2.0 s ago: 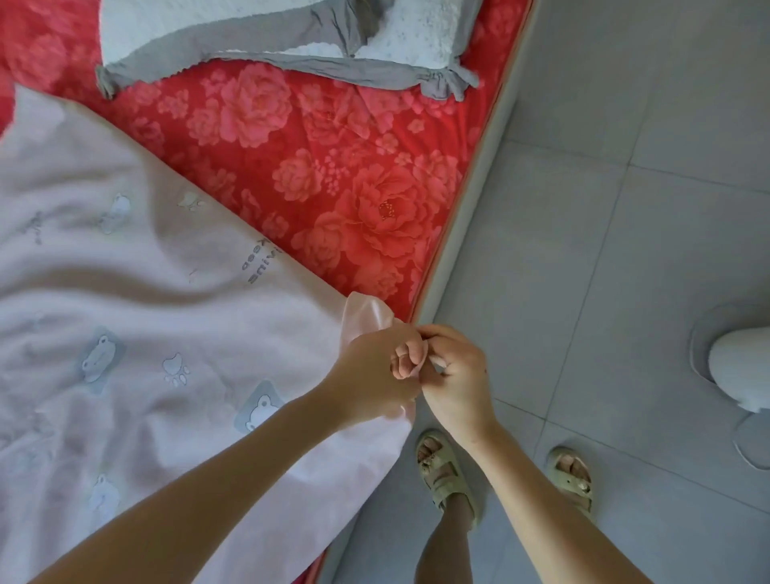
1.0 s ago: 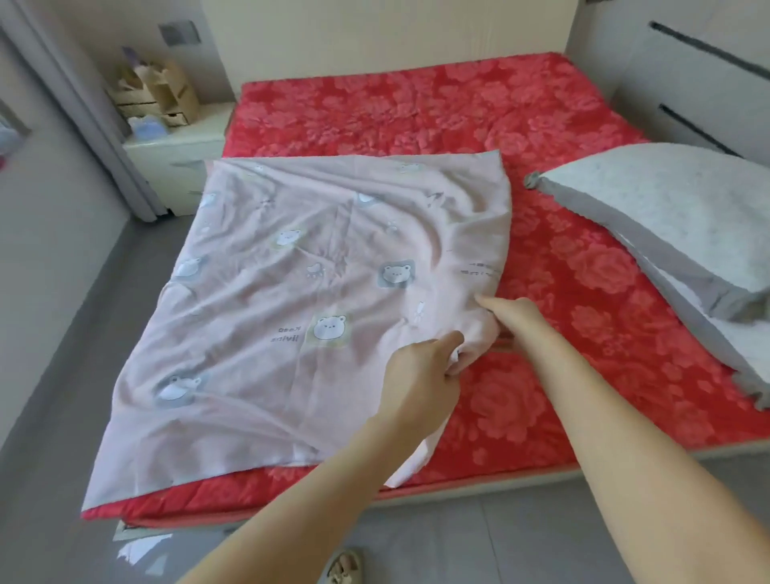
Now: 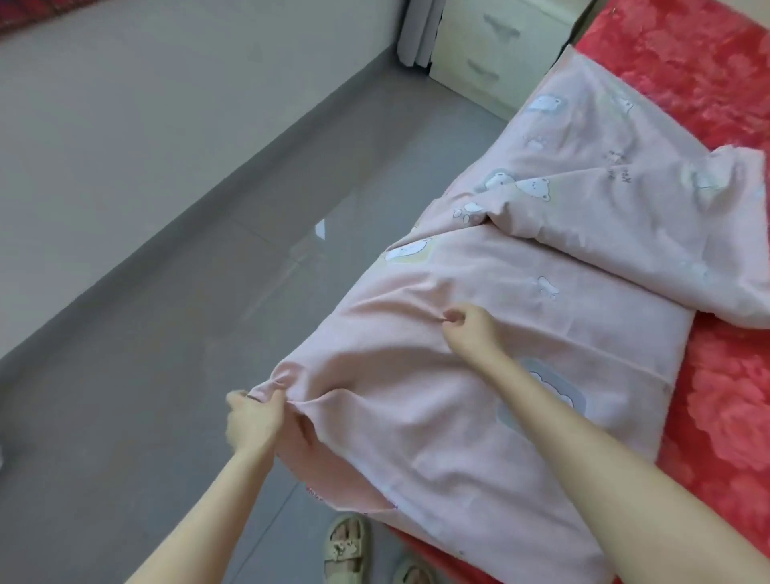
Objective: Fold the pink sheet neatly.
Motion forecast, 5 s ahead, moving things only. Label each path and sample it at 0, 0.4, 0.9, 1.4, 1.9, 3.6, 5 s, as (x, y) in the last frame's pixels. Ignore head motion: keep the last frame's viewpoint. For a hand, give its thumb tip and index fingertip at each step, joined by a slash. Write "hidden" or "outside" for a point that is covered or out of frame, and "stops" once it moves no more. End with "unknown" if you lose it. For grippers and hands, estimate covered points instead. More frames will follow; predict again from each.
pink bear-print sheet: (517, 301) (514, 299) (525, 321) (545, 316) (545, 316) (576, 222) (570, 213)
left hand: (271, 393)/(247, 403) (333, 381)/(332, 346) (226, 428)/(274, 425) (268, 311)/(303, 313) (404, 109)/(420, 127) (603, 38)/(588, 66) (574, 58)/(564, 51)
right hand: (447, 326)/(440, 318) (482, 373)/(496, 364) outside/(449, 557) (481, 430)/(471, 422) (538, 249)/(529, 262) (582, 47)/(579, 58) (625, 87)/(656, 99)

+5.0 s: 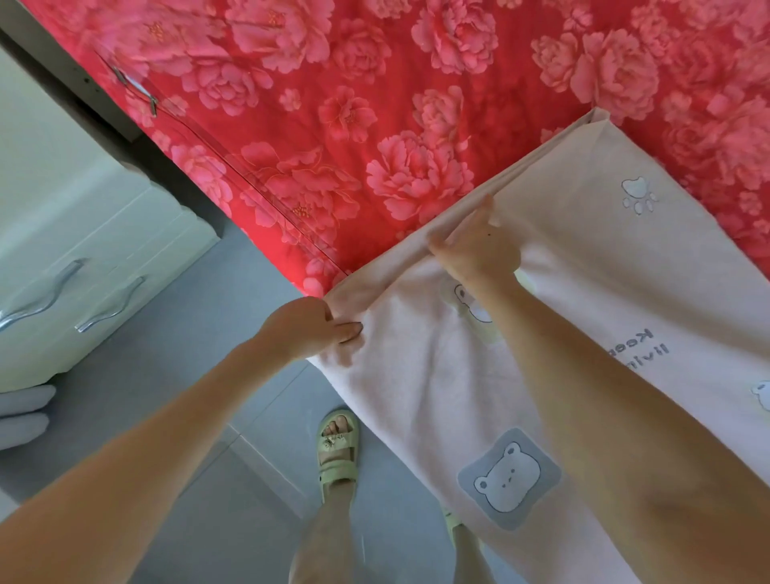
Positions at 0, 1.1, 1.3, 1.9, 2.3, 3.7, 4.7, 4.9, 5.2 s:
pink bear-print sheet: (565, 361) (675, 441) (765, 533) outside outside outside outside outside outside
left hand: (358, 321)/(326, 333) (463, 413)/(454, 410) (587, 331)/(540, 367) outside outside outside unknown
right hand: (443, 233)/(495, 196) (423, 337)/(451, 337) (604, 463)/(626, 449) unknown

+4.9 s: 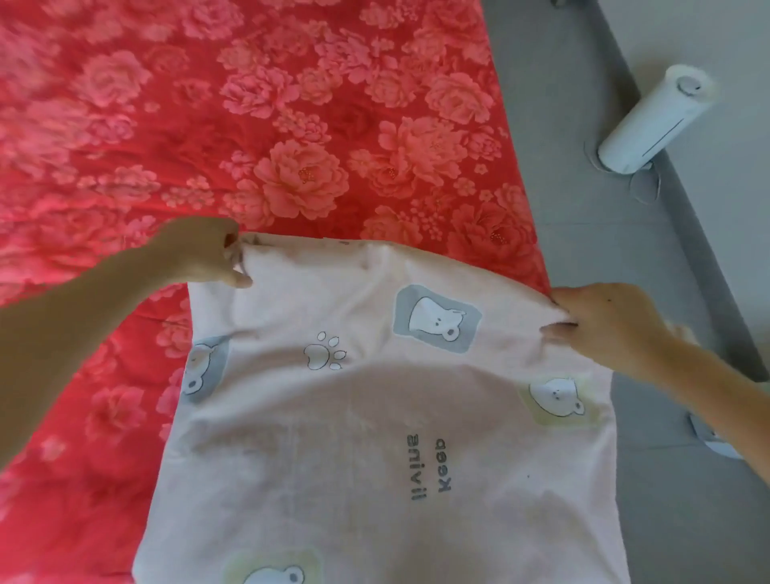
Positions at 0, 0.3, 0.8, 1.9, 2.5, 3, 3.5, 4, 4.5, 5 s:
pink bear-print sheet: (391, 421) (414, 580) hidden outside (306, 425) (307, 378) (317, 370) (321, 360) (214, 365) (218, 388)
left hand: (244, 283)/(224, 256) (84, 384)/(84, 382) unknown
right hand: (539, 321)/(554, 306) (709, 468)/(706, 459) unknown

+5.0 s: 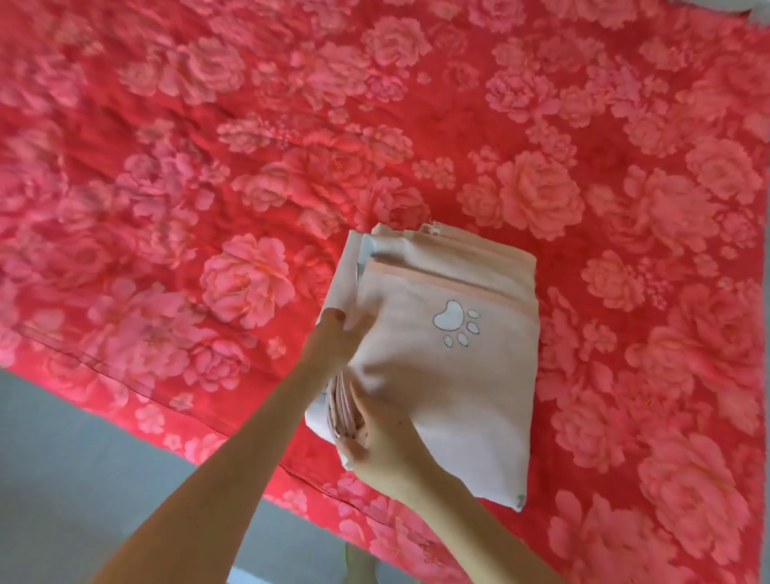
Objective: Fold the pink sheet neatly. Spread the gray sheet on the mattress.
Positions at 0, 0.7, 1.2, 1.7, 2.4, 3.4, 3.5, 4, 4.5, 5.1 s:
pink bear-print sheet: (433, 361) (417, 353) (416, 380) outside hidden hidden hidden hidden hidden hidden
left hand: (373, 310)/(354, 325) (317, 308)/(298, 324) (293, 333)/(297, 373) unknown
right hand: (344, 430)/(344, 365) (451, 368)/(475, 343) (496, 370)/(507, 380) (34, 424)/(156, 429) unknown

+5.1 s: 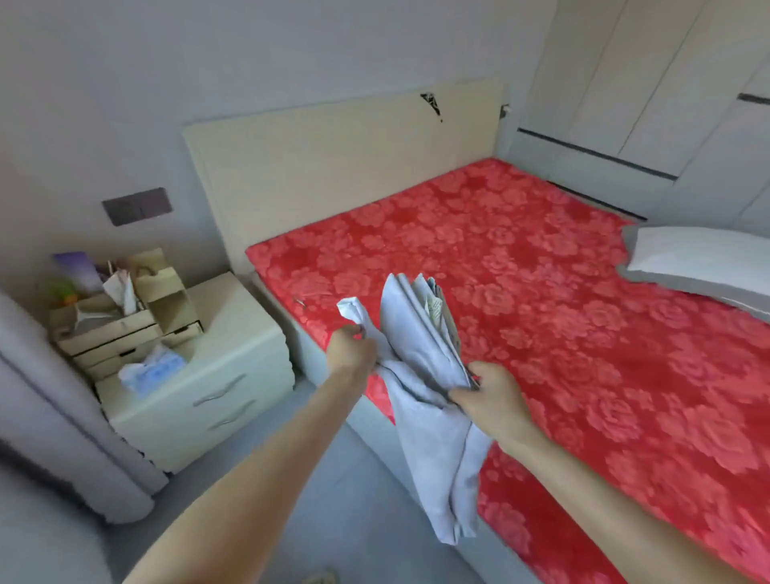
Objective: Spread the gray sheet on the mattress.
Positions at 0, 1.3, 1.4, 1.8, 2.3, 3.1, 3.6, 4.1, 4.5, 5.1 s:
gray patterned sheet: (427, 391) (418, 324) (418, 324) (418, 324) (418, 323) (522, 155) (487, 223) (461, 273) (461, 273) (503, 209)
left hand: (364, 344)/(371, 328) (374, 250)/(381, 250) (371, 264)/(376, 261) (375, 295)/(377, 300) (401, 299)/(401, 298) (502, 78)/(499, 76) unknown
right hand: (451, 391)/(471, 394) (424, 270)/(424, 275) (420, 279)/(422, 284) (400, 287)/(416, 298) (436, 300)/(449, 296) (585, 141)/(600, 133) (499, 265)/(501, 256) (465, 296)/(471, 313) (496, 296)/(490, 306) (571, 240)/(566, 244)

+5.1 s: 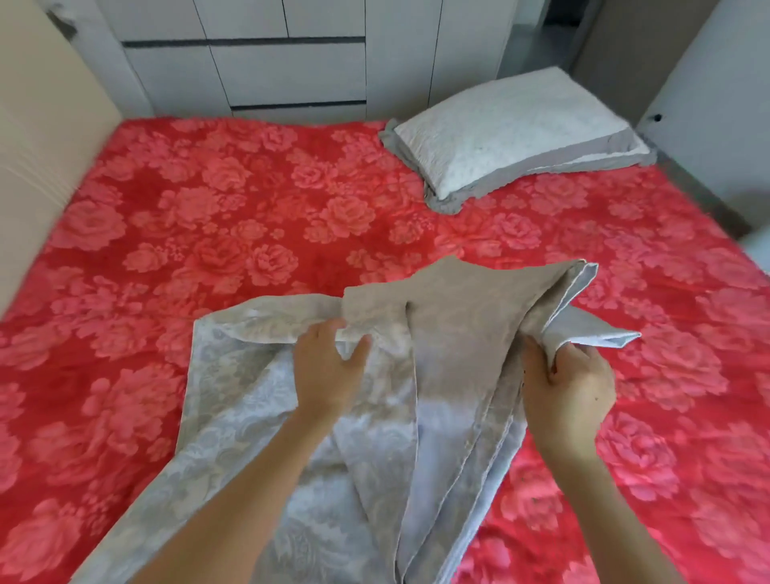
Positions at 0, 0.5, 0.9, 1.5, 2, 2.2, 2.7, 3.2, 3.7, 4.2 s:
gray patterned sheet: (361, 434) hidden hidden hidden hidden hidden hidden hidden outside outside

